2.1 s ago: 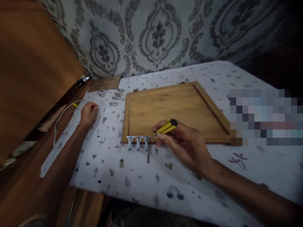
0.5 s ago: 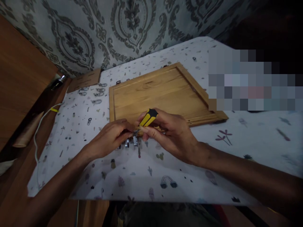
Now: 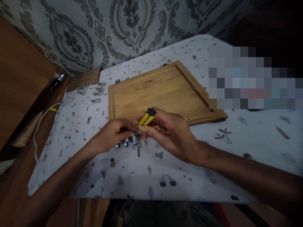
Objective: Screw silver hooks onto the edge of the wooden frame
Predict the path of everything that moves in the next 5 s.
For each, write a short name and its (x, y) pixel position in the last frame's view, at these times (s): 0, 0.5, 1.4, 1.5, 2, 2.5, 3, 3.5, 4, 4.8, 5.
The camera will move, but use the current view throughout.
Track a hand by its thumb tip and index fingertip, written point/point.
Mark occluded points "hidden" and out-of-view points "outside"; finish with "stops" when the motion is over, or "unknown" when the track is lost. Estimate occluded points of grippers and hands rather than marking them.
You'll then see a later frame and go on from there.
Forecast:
yellow and black screwdriver: (146, 119) (146, 119) (146, 118) (147, 118) (147, 118) (147, 118) (148, 117) (147, 118) (154, 113) (152, 115) (152, 115)
left hand: (135, 132)/(135, 135) (139, 134)/(133, 137) (126, 129)/(133, 128) (124, 132)/(135, 130) (124, 134)/(135, 133) (119, 134)/(131, 133) (128, 142)/(132, 134) (138, 145)/(132, 136) stops
right hand: (136, 128)/(139, 126) (136, 129)/(141, 128) (137, 128)/(140, 128) (137, 127)/(142, 128) (139, 126)/(143, 129) (139, 128)/(141, 127) (138, 126)/(141, 127) (137, 126)/(140, 127) (142, 119)/(145, 117) (141, 122)/(143, 120) (141, 123)/(142, 120)

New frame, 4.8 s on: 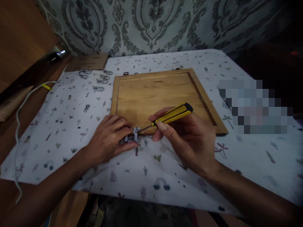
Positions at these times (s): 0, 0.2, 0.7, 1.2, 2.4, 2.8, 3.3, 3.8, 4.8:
yellow and black screwdriver: (169, 116) (170, 116) (171, 115) (170, 116) (158, 116) (157, 116) (158, 116) (155, 115) (143, 108)
right hand: (155, 121)/(157, 119) (154, 122)/(157, 119) (155, 121)/(158, 120) (155, 122)/(157, 120) (142, 125)/(150, 125) (141, 127)/(149, 127) (141, 127)/(149, 126) (145, 124)/(149, 124) (137, 119)/(138, 109)

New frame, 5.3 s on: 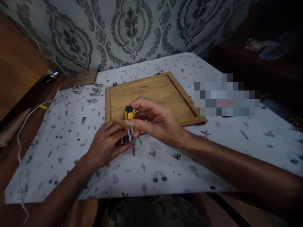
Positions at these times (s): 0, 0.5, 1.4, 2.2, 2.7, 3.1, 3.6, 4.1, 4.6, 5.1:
yellow and black screwdriver: (130, 115) (128, 115) (121, 111) (120, 112) (120, 111) (123, 112) (124, 111) (127, 108) stops
right hand: (124, 124)/(129, 118) (122, 126)/(128, 119) (114, 119)/(115, 109) (117, 119)/(112, 114) (116, 119)/(110, 112) (115, 124)/(122, 113) (115, 123)/(119, 115) (119, 105)/(116, 104) (121, 107)/(120, 105) (120, 107)/(121, 104)

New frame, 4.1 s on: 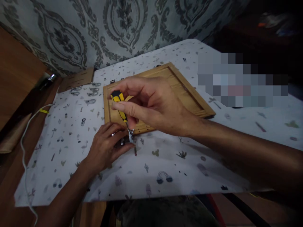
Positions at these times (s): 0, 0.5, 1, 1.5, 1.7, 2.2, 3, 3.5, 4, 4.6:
yellow and black screwdriver: (121, 107) (121, 106) (121, 106) (119, 108) (120, 108) (116, 111) stops
right hand: (111, 105)/(109, 104) (114, 107)/(114, 105) (114, 107)/(115, 104) (112, 110)/(115, 107) (111, 110)/(120, 107) (112, 114)/(103, 108) (111, 119)/(110, 111) (112, 116)/(103, 110) (113, 113)/(100, 110) (110, 116)/(102, 111)

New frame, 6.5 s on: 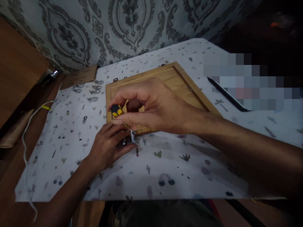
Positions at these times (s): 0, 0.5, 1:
yellow and black screwdriver: (118, 113) (120, 109) (137, 105)
right hand: (112, 119)/(115, 116) (111, 117)/(119, 116) (130, 101)/(144, 100)

